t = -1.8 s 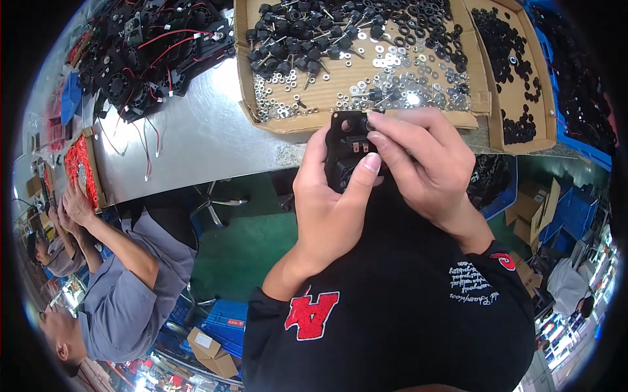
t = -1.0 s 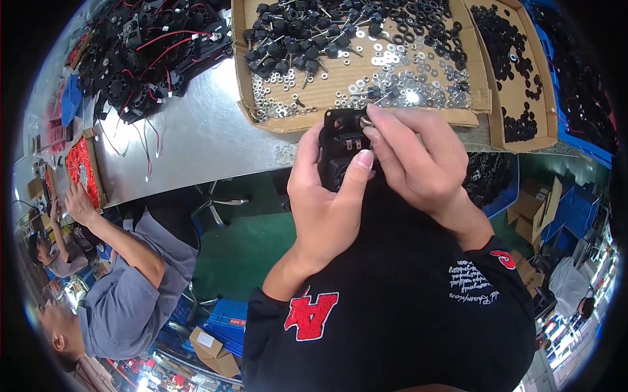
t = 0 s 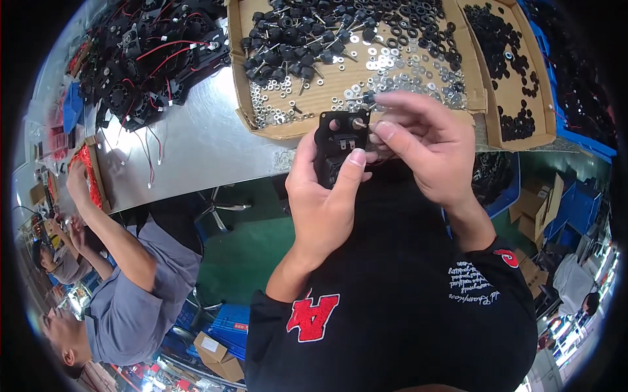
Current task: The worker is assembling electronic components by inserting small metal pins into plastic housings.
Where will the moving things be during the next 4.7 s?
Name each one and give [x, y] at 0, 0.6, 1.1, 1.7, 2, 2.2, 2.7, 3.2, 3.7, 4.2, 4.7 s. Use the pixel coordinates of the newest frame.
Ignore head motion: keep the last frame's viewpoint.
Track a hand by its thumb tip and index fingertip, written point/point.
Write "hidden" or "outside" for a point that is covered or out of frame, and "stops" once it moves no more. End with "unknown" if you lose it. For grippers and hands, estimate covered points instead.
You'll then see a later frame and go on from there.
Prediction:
left hand: [360, 149]/[345, 124] [368, 154]/[356, 127] [359, 154]/[334, 127] [359, 146]/[326, 115] [359, 146]/[323, 116] [361, 146]/[325, 115] [363, 151]/[324, 119] [360, 150]/[323, 118] [344, 152]/[313, 117] [340, 150]/[312, 116] [339, 155]/[309, 119]
right hand: [390, 125]/[377, 114] [384, 137]/[373, 121] [383, 135]/[378, 117] [376, 127]/[375, 113] [373, 131]/[374, 116] [374, 126]/[376, 119] [370, 120]/[376, 137] [370, 128]/[379, 111] [359, 152]/[367, 115] [353, 157]/[361, 114] [352, 161]/[355, 126]

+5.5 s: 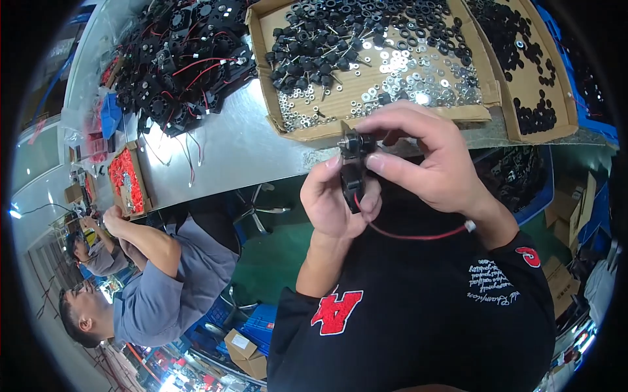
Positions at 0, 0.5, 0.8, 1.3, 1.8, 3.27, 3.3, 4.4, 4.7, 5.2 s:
black fan housing plate with red wire: [353, 167] [354, 173] [319, 158] hidden hidden hidden hidden hidden hidden hidden
black fan housing plate with red wire: hidden hidden hidden hidden hidden [397, 105] [393, 110] [343, 175] [358, 169] [351, 166]
black knob with threaded metal pin: hidden hidden hidden hidden hidden hidden hidden [384, 104] [381, 140] [374, 140]
left hand: [328, 151]/[367, 145] [326, 155]/[365, 166] [305, 153]/[319, 130] [129, 92]/[117, 99] [267, 153]/[250, 152] [408, 252]/[404, 234] [409, 286]/[410, 265] [370, 164]/[353, 147] [389, 148]/[369, 130] [380, 148]/[367, 134]
right hand: [383, 155]/[368, 127] [383, 164]/[375, 116] [422, 137]/[427, 92] [449, 109]/[463, 80] unknown

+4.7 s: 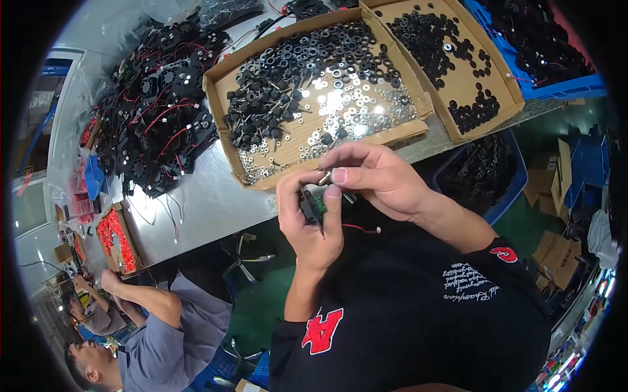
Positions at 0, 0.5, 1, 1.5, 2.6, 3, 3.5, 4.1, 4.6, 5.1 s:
black fan housing plate with red wire: [312, 206] [308, 205] [301, 207] [315, 209] [318, 204] [319, 205] [312, 198] [327, 195] [315, 204] [302, 203]
black knob with threaded metal pin: [327, 177] [324, 178] [321, 184] [339, 187] [329, 193] [329, 197] hidden hidden hidden hidden
left hand: [335, 182]/[315, 171] [330, 184]/[317, 174] [324, 192]/[315, 180] [340, 194]/[332, 181] [329, 208]/[324, 168] [326, 214]/[314, 170] [334, 197]/[296, 165] [333, 198]/[319, 167] [332, 203]/[321, 183] [317, 204]/[304, 181]
right hand: [341, 172]/[324, 163] [366, 107]/[367, 100] [372, 71]/[375, 67] [349, 166]/[343, 159] [340, 200]/[319, 178] [343, 201]/[331, 182] [346, 180]/[331, 170] [342, 166]/[333, 162] [333, 176]/[330, 175] [373, 73]/[376, 59]

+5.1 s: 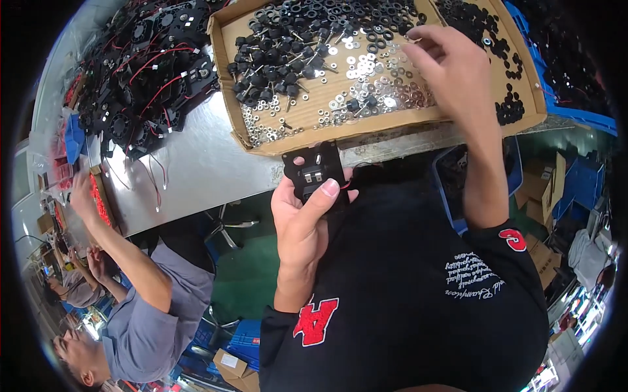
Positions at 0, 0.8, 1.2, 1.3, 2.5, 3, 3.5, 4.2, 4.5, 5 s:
black fan housing plate with red wire: [314, 176] [313, 169] [321, 175] [319, 173] [312, 181] [320, 183] [321, 181] [320, 182] [323, 176] [328, 172]
small silver washer: hidden hidden hidden hidden hidden hidden hidden [358, 69] [360, 95] [343, 147]
left hand: [335, 179]/[317, 150] [332, 169]/[315, 144] [341, 173]/[327, 147] [339, 172]/[323, 147] [322, 183]/[310, 154] [331, 185]/[317, 153] [333, 184]/[320, 152] [332, 187]/[321, 155] [338, 179]/[326, 147] [346, 177]/[328, 144]
right hand: [414, 45]/[418, 31] [352, 152]/[339, 136] [348, 152]/[332, 141] [350, 151]/[334, 137] [386, 63]/[393, 55] [386, 60]/[390, 55] [395, 58]/[391, 50] [365, 67]/[364, 62] [371, 96]/[360, 86] [358, 154]/[355, 145]

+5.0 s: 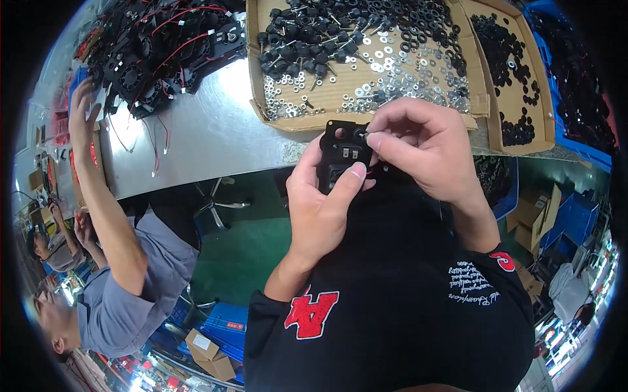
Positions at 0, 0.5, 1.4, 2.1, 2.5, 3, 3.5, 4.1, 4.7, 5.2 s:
black fan housing plate with red wire: [344, 157] [330, 170] [335, 161] [274, 135] [287, 156] [295, 164] [335, 152] [345, 152] [343, 146] [350, 154]
small silver washer: [365, 134] [340, 145] hidden [270, 104] [288, 128] [298, 139] [349, 129] hidden hidden hidden
small silver nut: hidden hidden hidden hidden hidden hidden [365, 134] [360, 129] [355, 119] [364, 129]
left hand: [363, 164]/[348, 130] [344, 174]/[335, 144] [350, 165]/[341, 134] [282, 134]/[279, 111] [297, 160]/[288, 130] [305, 170]/[290, 137] [352, 158]/[341, 125] [363, 159]/[351, 126] [363, 152]/[351, 123] [367, 162]/[361, 128]
right hand: [379, 143]/[377, 134] [348, 81]/[352, 73] [370, 142]/[353, 132] [425, 112]/[426, 103] [406, 145]/[392, 125] [388, 140]/[395, 135] [388, 139]/[378, 124] [383, 135]/[370, 121] [377, 136]/[370, 114] [381, 141]/[373, 123]

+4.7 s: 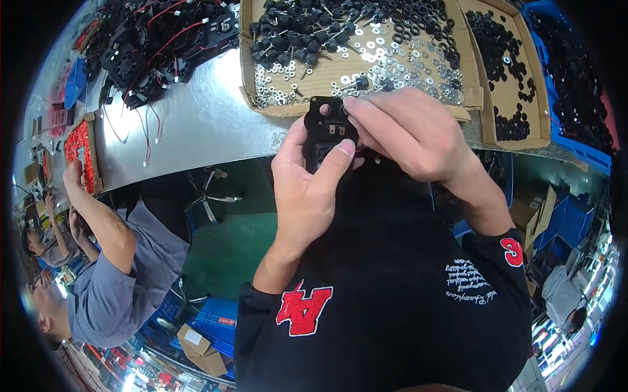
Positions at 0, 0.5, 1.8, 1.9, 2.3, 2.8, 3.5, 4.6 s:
black fan housing plate with red wire: [332, 133] [338, 142] [347, 137] [341, 137] [332, 136] [329, 138] [324, 134] [338, 149]
small silver nut: [344, 106] [353, 115] [368, 113] [361, 113] [352, 109] [349, 112] [346, 109] hidden
left hand: [352, 140]/[341, 111] [356, 149]/[351, 117] [362, 148]/[336, 110] [358, 148]/[332, 108] [344, 145]/[317, 103] [340, 145]/[314, 99] [337, 142]/[312, 97] [316, 138]/[351, 131]
right hand: [366, 124]/[359, 100] [370, 129]/[362, 108] [374, 124]/[390, 112] [370, 131]/[383, 115] [356, 136]/[366, 110] [351, 152]/[358, 115] [348, 141]/[358, 97] [369, 131]/[360, 107]

